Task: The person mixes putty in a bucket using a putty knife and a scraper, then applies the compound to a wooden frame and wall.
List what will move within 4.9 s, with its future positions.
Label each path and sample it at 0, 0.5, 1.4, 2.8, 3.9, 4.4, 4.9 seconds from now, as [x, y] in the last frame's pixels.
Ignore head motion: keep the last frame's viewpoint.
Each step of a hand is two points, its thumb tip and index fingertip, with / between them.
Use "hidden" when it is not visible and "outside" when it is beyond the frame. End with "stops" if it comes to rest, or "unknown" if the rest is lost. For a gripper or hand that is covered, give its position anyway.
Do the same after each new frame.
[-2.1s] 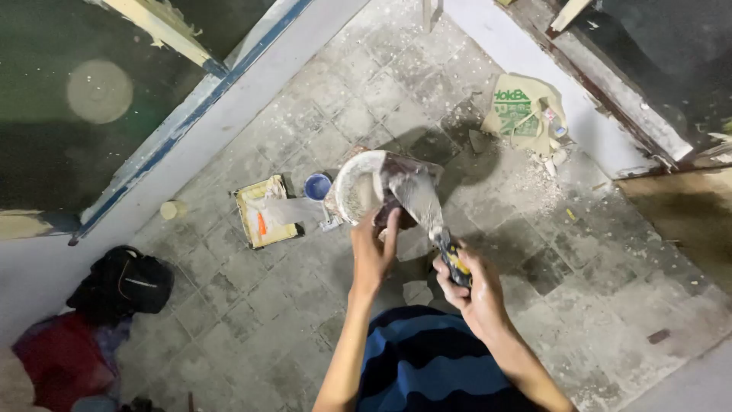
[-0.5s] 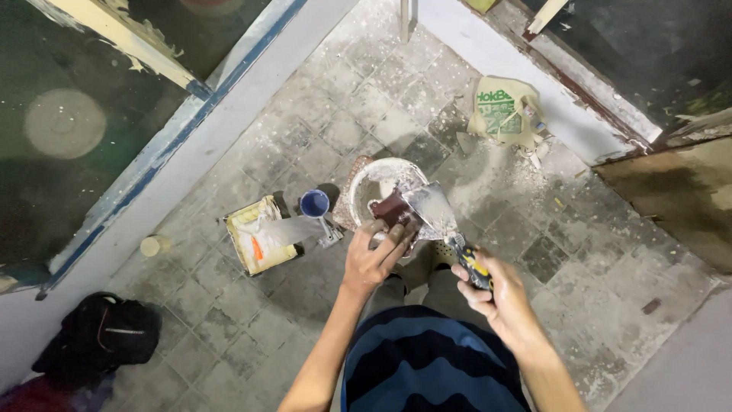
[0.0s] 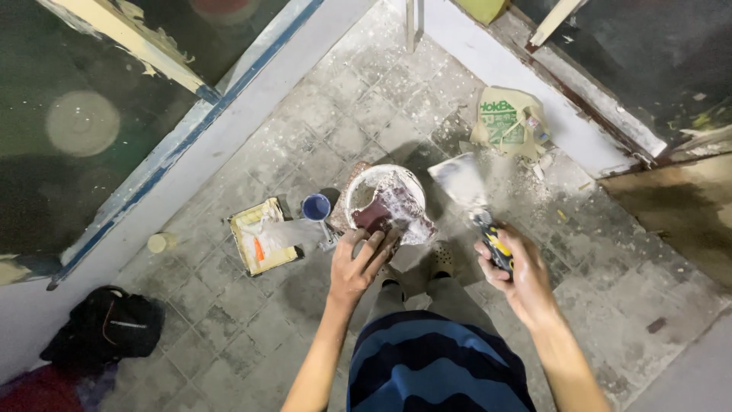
metal putty knife with black and yellow handle: [478, 211] [482, 195] [433, 249] [440, 238] [469, 221] [468, 226] [472, 233]
maroon plastic scraper smeared with putty: [391, 214] [417, 222] [403, 211] [377, 207] [385, 216] [384, 216] [390, 219]
left hand: [382, 253]/[389, 237] [401, 261]/[411, 240] [403, 234]/[396, 225] [375, 225]/[370, 218] [363, 219]/[358, 211] [364, 219]/[360, 209] [372, 219]/[368, 218]
right hand: [502, 234]/[486, 234] [450, 236]/[462, 225] [451, 270]/[435, 278] [457, 256]/[442, 264] [485, 238]/[473, 243] [481, 242]/[473, 246] [487, 257]/[484, 260]

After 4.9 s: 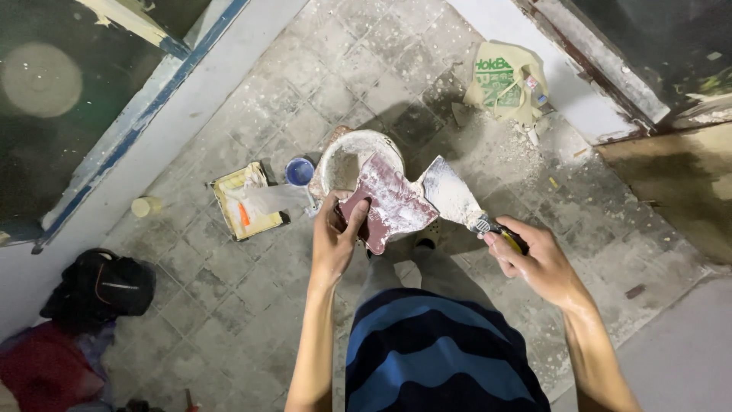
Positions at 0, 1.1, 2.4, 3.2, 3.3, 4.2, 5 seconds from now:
metal putty knife with black and yellow handle: [475, 217] [487, 211] [461, 188] [425, 223] [430, 216] [445, 201] [410, 207]
maroon plastic scraper smeared with putty: [385, 204] [374, 179] [379, 198] [383, 178] [371, 176] [347, 199] [356, 192]
left hand: [365, 204]/[361, 201] [366, 192]/[355, 181] [372, 215]/[372, 209] [365, 184]/[363, 183] [354, 180]/[355, 176] [347, 206]/[341, 208] [356, 193]/[347, 183]
right hand: [491, 245]/[486, 246] [492, 233]/[480, 236] [450, 209]/[446, 215] [434, 236]/[436, 231] [442, 235]/[444, 236] [449, 213]/[450, 219] [419, 212]/[421, 206]

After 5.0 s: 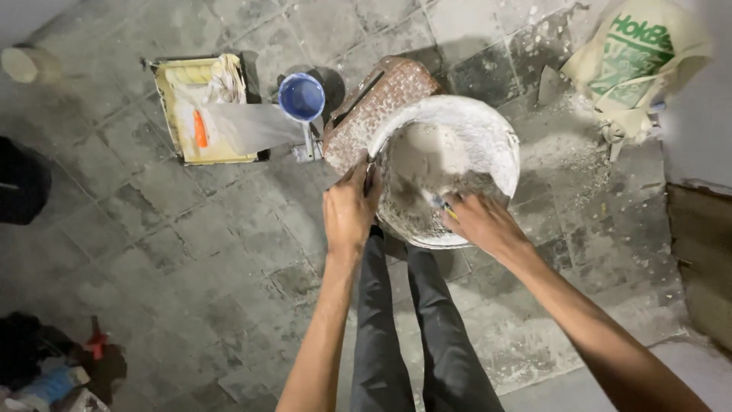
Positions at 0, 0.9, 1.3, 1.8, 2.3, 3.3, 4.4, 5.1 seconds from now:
metal putty knife with black and yellow handle: [436, 200] [437, 198] [443, 192] [434, 189] [491, 214] [625, 374] outside outside
maroon plastic scraper smeared with putty: [376, 172] [378, 167] [379, 167] [381, 167] [394, 174] [680, 320] outside outside
left hand: [375, 175]/[366, 152] [377, 166]/[369, 155] [375, 165]/[367, 155] [376, 164]/[369, 159] [380, 170]/[378, 176] [678, 316]/[653, 299] outside outside
right hand: [447, 213]/[450, 202] [456, 208]/[456, 192] [463, 206]/[468, 204] [447, 204]/[447, 188] [506, 232]/[498, 238] [621, 407]/[598, 379] outside outside

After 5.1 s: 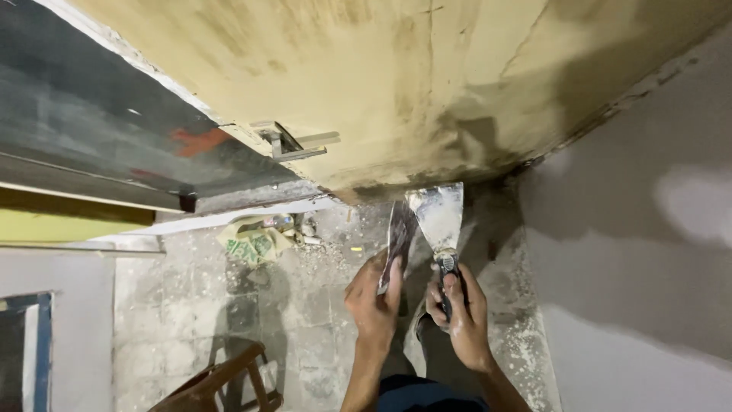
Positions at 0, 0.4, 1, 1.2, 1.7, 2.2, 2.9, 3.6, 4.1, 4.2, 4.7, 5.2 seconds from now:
metal putty knife with black and yellow handle: [445, 248] [452, 200] hidden hidden hidden hidden hidden hidden hidden hidden hidden hidden
maroon plastic scraper smeared with putty: [398, 240] [365, 191] hidden hidden hidden hidden hidden hidden hidden hidden hidden hidden
left hand: [394, 262]/[387, 253] [361, 217]/[350, 208] unknown
right hand: [452, 276]/[433, 272] [474, 227]/[444, 237] [400, 87]/[290, 31] unknown

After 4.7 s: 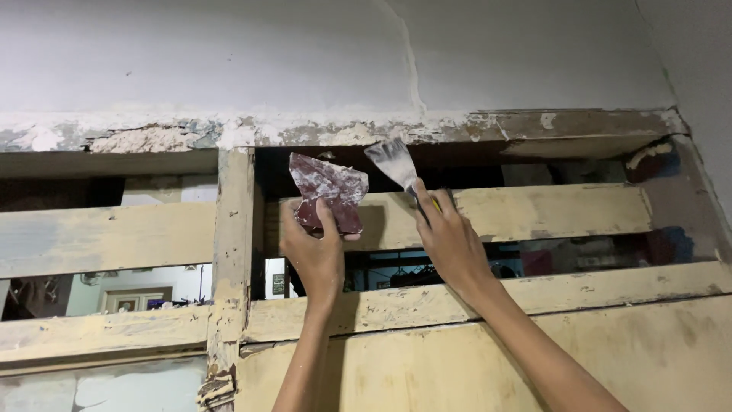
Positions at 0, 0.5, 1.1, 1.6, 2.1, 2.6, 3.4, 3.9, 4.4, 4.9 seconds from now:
metal putty knife with black and yellow handle: [408, 182] [414, 178] [408, 182] [407, 189] [405, 204] [415, 215] [522, 328] outside outside outside
maroon plastic scraper smeared with putty: [328, 196] [331, 200] [335, 205] [327, 206] [334, 209] [338, 222] [420, 314] outside outside outside
left hand: [321, 201]/[313, 203] [325, 205]/[322, 203] [329, 211]/[317, 208] [324, 217]/[318, 214] [330, 220]/[323, 220] [332, 232]/[326, 228] [399, 328]/[400, 331] outside outside outside
right hand: [417, 220]/[418, 180] [425, 211]/[424, 174] [408, 215]/[413, 180] [409, 221]/[413, 186] [411, 243]/[414, 205] [423, 252]/[426, 215] [578, 358]/[540, 337] outside outside outside

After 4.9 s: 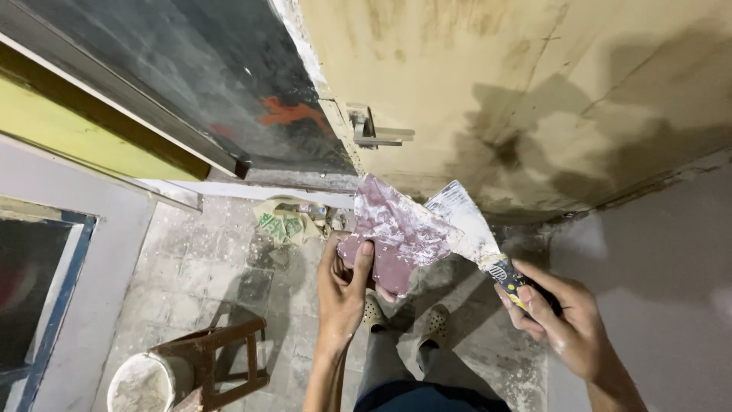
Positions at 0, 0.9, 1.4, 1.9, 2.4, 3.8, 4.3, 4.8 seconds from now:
metal putty knife with black and yellow handle: [491, 259] [478, 283] [504, 261] [555, 290] [507, 257] hidden hidden hidden
maroon plastic scraper smeared with putty: [393, 235] [400, 226] [428, 248] [441, 227] [471, 214] hidden hidden hidden
left hand: [368, 247]/[365, 235] [378, 232]/[371, 211] [405, 261]/[405, 253] [419, 243]/[414, 236] [458, 236]/[455, 223] unknown
right hand: [527, 296]/[514, 259] [509, 318]/[502, 284] [523, 306]/[514, 274] [564, 334]/[549, 307] [502, 292]/[501, 267] unknown

